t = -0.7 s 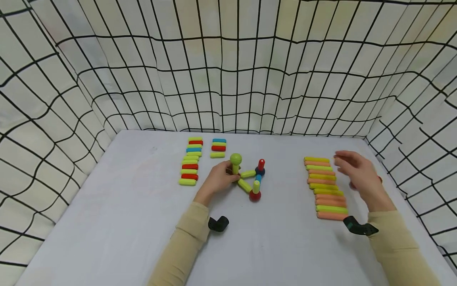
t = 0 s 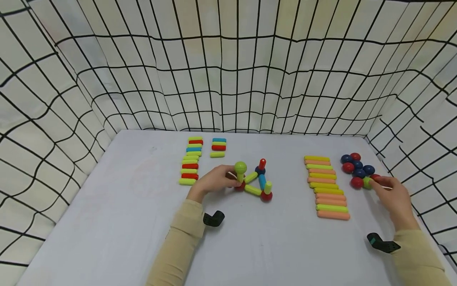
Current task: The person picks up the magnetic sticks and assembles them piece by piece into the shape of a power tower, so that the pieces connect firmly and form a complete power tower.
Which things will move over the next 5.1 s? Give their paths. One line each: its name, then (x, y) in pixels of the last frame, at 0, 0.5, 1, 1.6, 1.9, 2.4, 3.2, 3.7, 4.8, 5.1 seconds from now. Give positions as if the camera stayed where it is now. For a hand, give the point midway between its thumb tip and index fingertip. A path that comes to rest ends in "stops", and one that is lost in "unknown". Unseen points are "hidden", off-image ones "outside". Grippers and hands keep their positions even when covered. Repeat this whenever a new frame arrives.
green magnetic ball: (368, 183) (367, 183) (335, 165) (274, 180) stops
red magnetic ball: (357, 183) (357, 183) (357, 183) (357, 183) (356, 185) (354, 187) (297, 164) (269, 158) stops
right hand: (365, 179) (361, 180) (324, 164) (266, 179) (308, 167) (345, 181) (288, 163) (259, 158) (314, 172) (336, 193)

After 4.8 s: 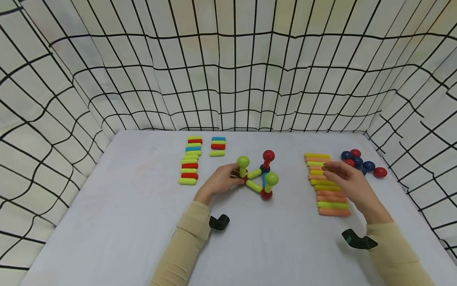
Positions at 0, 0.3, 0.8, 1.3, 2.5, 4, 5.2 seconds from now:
magnetic stick tower with triangular base: (258, 179) (258, 179) (258, 178) (258, 179) (258, 179) (258, 179) (264, 170)
green magnetic ball: (243, 161) (243, 161) (243, 162) (243, 162) (242, 162) (242, 163) (262, 171)
green magnetic ball: (271, 179) (272, 178) (271, 179) (272, 178) (272, 179) (272, 179) (282, 154)
red magnetic ball: (268, 156) (269, 155) (269, 155) (268, 156) (268, 156) (266, 152) (253, 150)
long orange magnetic stick: (334, 212) (334, 212) (333, 215) (316, 200) (274, 176) (268, 172) (266, 161)
left hand: (236, 178) (236, 177) (236, 177) (236, 178) (236, 179) (236, 179) (245, 187)
right hand: (315, 169) (337, 190) (329, 213) (304, 200) (265, 175) (261, 171) (272, 171)

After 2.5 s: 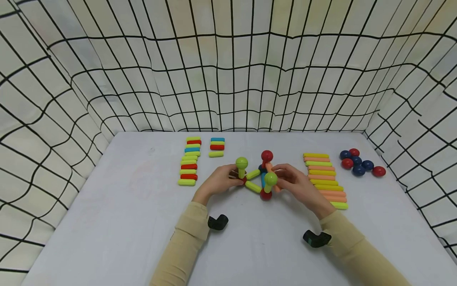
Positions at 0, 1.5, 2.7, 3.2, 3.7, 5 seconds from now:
magnetic stick tower with triangular base: (257, 179) (257, 179) (263, 171) (262, 168) (264, 172) (265, 175)
green magnetic ball: (241, 163) (241, 163) (261, 171) (270, 170) (278, 173) (283, 174)
green magnetic ball: (271, 179) (271, 179) (281, 154) (276, 146) (271, 147) (269, 149)
red magnetic ball: (267, 156) (265, 152) (251, 150) (250, 152) (250, 163) (252, 168)
long orange magnetic stick: (273, 176) (267, 172) (265, 161) (262, 159) (261, 164) (261, 166)
long lime magnetic stick: (338, 206) (338, 206) (338, 206) (338, 206) (338, 206) (283, 169)
left hand: (235, 179) (235, 179) (244, 187) (236, 166) (241, 171) (243, 180)
right hand: (264, 175) (260, 171) (271, 171) (295, 178) (326, 203) (273, 169)

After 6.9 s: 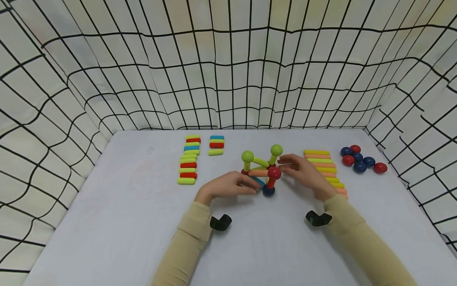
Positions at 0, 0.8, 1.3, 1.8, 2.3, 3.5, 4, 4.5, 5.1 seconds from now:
green magnetic ball: (276, 150) (273, 151) (273, 152) (273, 151) (273, 151) (272, 151) (279, 157) (284, 165) (286, 162)
green magnetic ball: (247, 156) (247, 163) (247, 165) (248, 165) (248, 165) (247, 165) (248, 156) (255, 151) (259, 147)
red magnetic ball: (274, 172) (277, 175) (279, 175) (279, 174) (279, 175) (279, 177) (267, 180) (259, 177) (259, 173)
long orange magnetic stick: (330, 196) (330, 196) (331, 200) (322, 198) (287, 178) (273, 169) (273, 172) stops
short lime magnetic stick: (216, 152) (216, 152) (216, 152) (216, 152) (216, 152) (216, 152) (216, 152) (221, 155) (226, 160)
left hand: (247, 188) (241, 173) (242, 176) (241, 175) (241, 176) (241, 180) (237, 171) (217, 156) (218, 161)
right hand: (272, 166) (324, 191) (320, 199) (311, 200) (277, 175) (267, 167) (265, 171) stops

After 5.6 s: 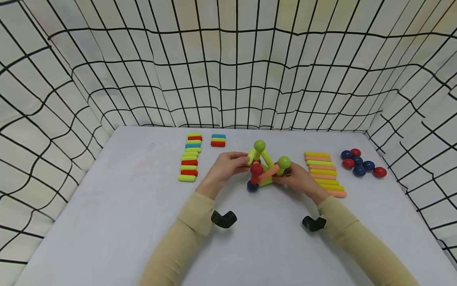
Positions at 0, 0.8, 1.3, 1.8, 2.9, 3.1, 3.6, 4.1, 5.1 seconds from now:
green magnetic ball: (284, 162) (283, 162) (283, 166) (270, 173) (258, 180) stops
green magnetic ball: (259, 145) (259, 146) (264, 144) (275, 149) (277, 160) stops
red magnetic ball: (256, 169) (257, 170) (254, 165) (248, 154) stops
long lime magnetic stick: (268, 160) (267, 160) (269, 159) (272, 162) (267, 182) (266, 181) (266, 182) (265, 182) (264, 177)
long orange magnetic stick: (269, 173) (269, 173) (267, 173) (256, 171) (249, 175) (249, 175) (249, 174) hidden hidden
short lime magnetic stick: (251, 156) (258, 157) (259, 154) (262, 151) (262, 157) stops
short lime magnetic stick: (186, 178) (186, 178) (186, 178) (186, 178) (200, 182) (209, 178) (229, 171) (246, 167) (252, 166)
left hand: (240, 157) (247, 156) (245, 156) (230, 155) (192, 182) (200, 179) (221, 170) (236, 165) (243, 173)

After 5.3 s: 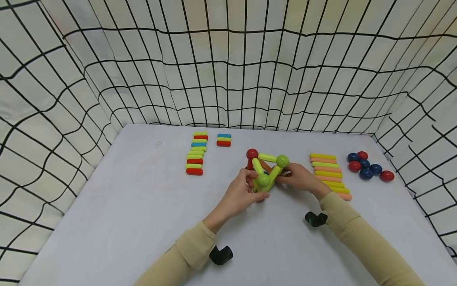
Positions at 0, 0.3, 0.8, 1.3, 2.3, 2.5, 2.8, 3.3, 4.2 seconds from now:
green magnetic ball: (264, 180) (256, 170) (247, 151) (246, 151) (247, 151) (247, 151) (247, 151) (247, 151) (254, 151)
green magnetic ball: (282, 160) (285, 162) (267, 171) (267, 172) (265, 173) stops
red magnetic ball: (252, 154) (261, 146) (275, 148) (276, 149) (276, 150) (276, 151) (277, 151) (277, 152) (284, 158)
long orange magnetic stick: (265, 166) (268, 160) (259, 159) (259, 159) (260, 160) (260, 160) (260, 160) (262, 161) (267, 163)
long lime magnetic stick: (269, 177) (269, 175) (255, 169) (255, 169) (257, 169) hidden hidden hidden hidden
short lime magnetic stick: (267, 157) (272, 154) (272, 159) (271, 159) (271, 161) (271, 161) (271, 161) (271, 162) (274, 167)
short lime magnetic stick: (258, 166) (258, 157) (262, 150) (261, 149) (262, 150) (262, 151) (262, 151) (262, 151) (269, 154)
short red magnetic stick: (194, 172) (194, 172) (194, 172) (195, 172) (251, 164) (251, 165) (251, 164) (254, 162) (259, 163)
left hand: (252, 184) (245, 175) (228, 161) (187, 170) (240, 163) (240, 164) (240, 163) (244, 162) (248, 164)
right hand: (265, 175) (267, 177) (266, 176) (271, 162) (263, 163) (264, 164) (264, 164) (264, 165) (270, 167)

